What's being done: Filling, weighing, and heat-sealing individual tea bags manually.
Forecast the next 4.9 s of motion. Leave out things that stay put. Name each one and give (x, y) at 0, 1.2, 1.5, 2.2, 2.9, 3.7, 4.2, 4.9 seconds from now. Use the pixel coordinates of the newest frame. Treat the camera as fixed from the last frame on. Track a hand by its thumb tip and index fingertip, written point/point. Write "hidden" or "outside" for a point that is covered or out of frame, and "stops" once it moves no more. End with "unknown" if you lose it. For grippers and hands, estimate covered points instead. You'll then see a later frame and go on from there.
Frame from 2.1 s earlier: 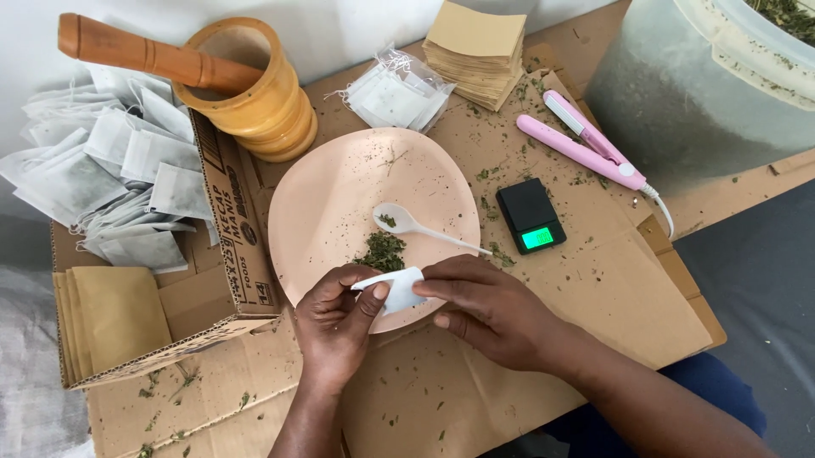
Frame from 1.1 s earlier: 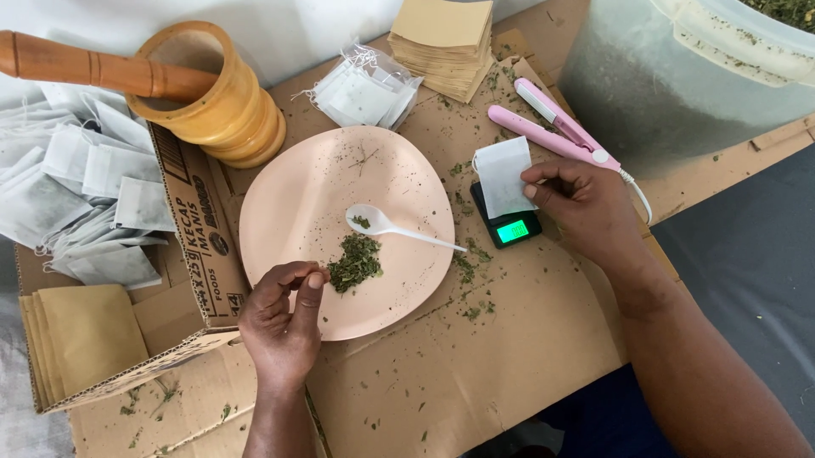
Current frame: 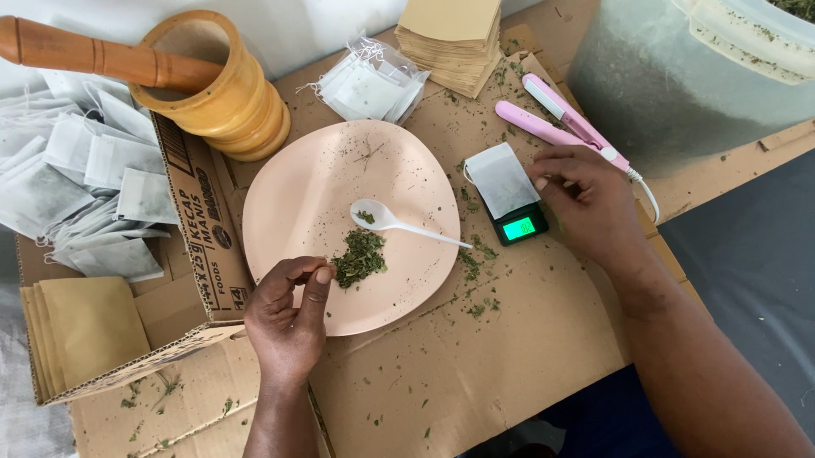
white filled tea bag: (502, 179) (502, 179) (502, 179) (502, 179) (500, 179) (506, 166) (379, 305) (379, 324)
left hand: (323, 269)/(324, 265) (323, 270)/(323, 264) (323, 270)/(324, 264) (323, 270)/(325, 264) (326, 270)/(327, 264) (327, 270)/(331, 265) (368, 315)/(374, 282) (368, 325)/(375, 266)
right hand: (538, 179)/(526, 169) (542, 176)/(533, 165) (543, 175)/(533, 166) (542, 176)/(534, 166) (535, 168)/(519, 157) (561, 163)/(527, 150) (462, 334)/(398, 294) (481, 329)/(404, 294)

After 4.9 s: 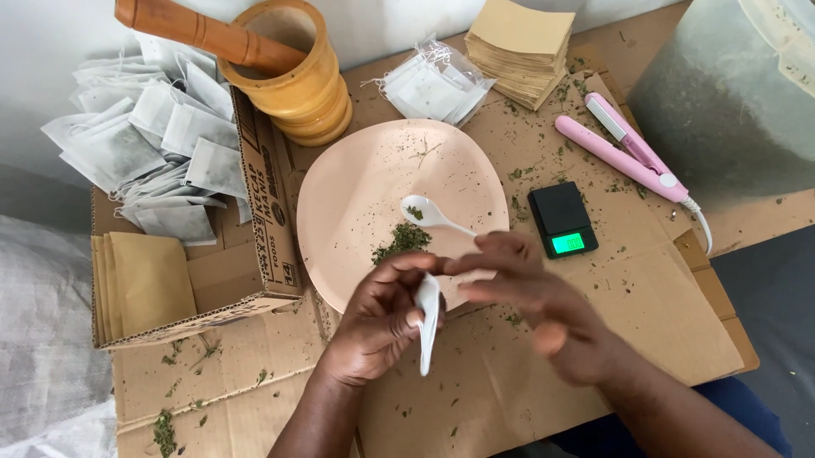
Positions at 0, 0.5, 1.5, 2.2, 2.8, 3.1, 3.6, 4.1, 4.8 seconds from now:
white filled tea bag: (428, 318) (352, 242) (389, 251) (399, 271) stops
pink heat-sealing iron: (623, 148) (621, 148) (501, 232) (449, 249) (448, 250) (448, 251) (451, 246) stops
left hand: (421, 317)/(432, 261) (366, 263)/(346, 238) (390, 259)/(394, 247) (402, 270)/(404, 248) (405, 272)/(406, 245) (407, 272)/(407, 243) (403, 271)/(402, 247) stops
right hand: (552, 331)/(465, 289) (622, 183)/(639, 138) (512, 262)/(499, 198) (454, 269)/(456, 228) (453, 268)/(455, 231) (452, 267)/(455, 231) (453, 261)/(460, 225) stops

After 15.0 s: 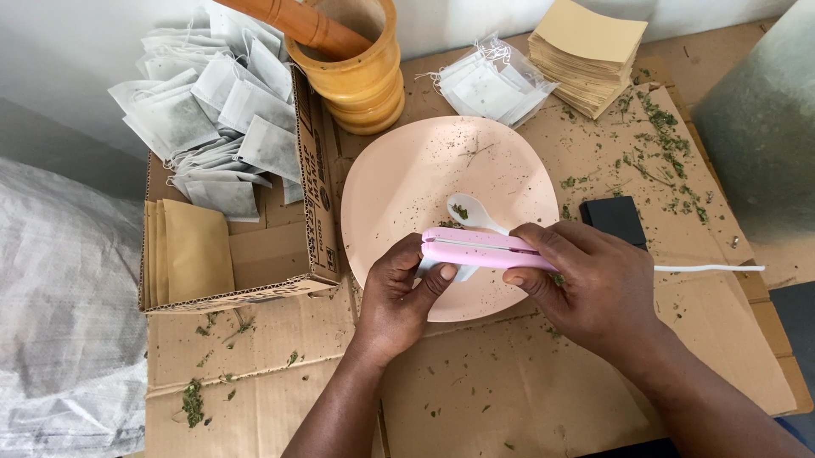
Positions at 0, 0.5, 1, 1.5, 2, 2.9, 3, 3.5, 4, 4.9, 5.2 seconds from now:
white filled tea bag: (448, 268) (449, 259) (426, 243) (426, 246) (448, 259) (455, 271) (458, 271) (464, 273) (451, 276) (427, 326) (427, 327)
pink heat-sealing iron: (506, 251) (529, 228) (652, 161) (650, 164) (656, 176) stops
left hand: (452, 266)/(459, 242) (447, 261)/(450, 251) (418, 248)/(425, 231) (421, 248)/(425, 232) (445, 255)/(445, 253) (440, 265)/(434, 254) (441, 265)/(437, 255) (449, 266)/(446, 244) (429, 279)/(430, 254) (406, 306)/(401, 283) (398, 303)/(390, 276)
right hand: (509, 269)/(517, 230) (537, 255)/(542, 201) (653, 178)/(678, 158) (644, 177)/(661, 148) (475, 282)/(471, 273) (490, 270)/(481, 264) (490, 266)/(484, 260) (489, 265)/(477, 260) (508, 260)/(500, 246) (611, 69)/(606, 36) (605, 78)/(596, 53)

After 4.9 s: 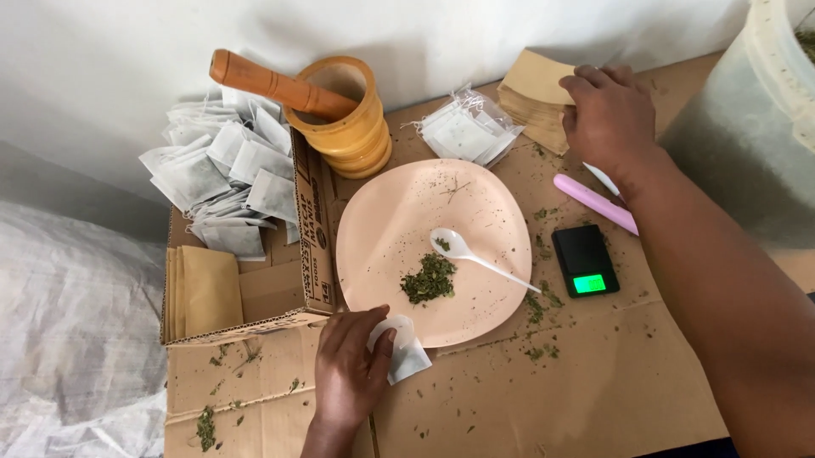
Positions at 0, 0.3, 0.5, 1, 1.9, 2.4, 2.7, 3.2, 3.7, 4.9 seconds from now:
brown paper envelope: (541, 76) (541, 76) (541, 76) (539, 80) (453, 297) (442, 356) (444, 378) (454, 392) (462, 385) (454, 378)
left hand: (390, 332)/(385, 312) (383, 329)/(375, 305) (380, 329)/(371, 307) (375, 329)/(367, 309) (427, 322)/(412, 289) (445, 326)/(430, 297) (459, 344)/(440, 302) (466, 354)/(458, 308) (462, 344)/(457, 313) (433, 343)/(436, 329)
right hand: (570, 110)/(564, 81) (569, 116)/(559, 94) (578, 119)/(562, 108) (597, 118)/(562, 97) (487, 271)/(490, 229) (488, 324)/(477, 275) (482, 340)/(476, 294) (487, 351)/(478, 345) (473, 365)/(475, 338) (460, 359)/(493, 369)

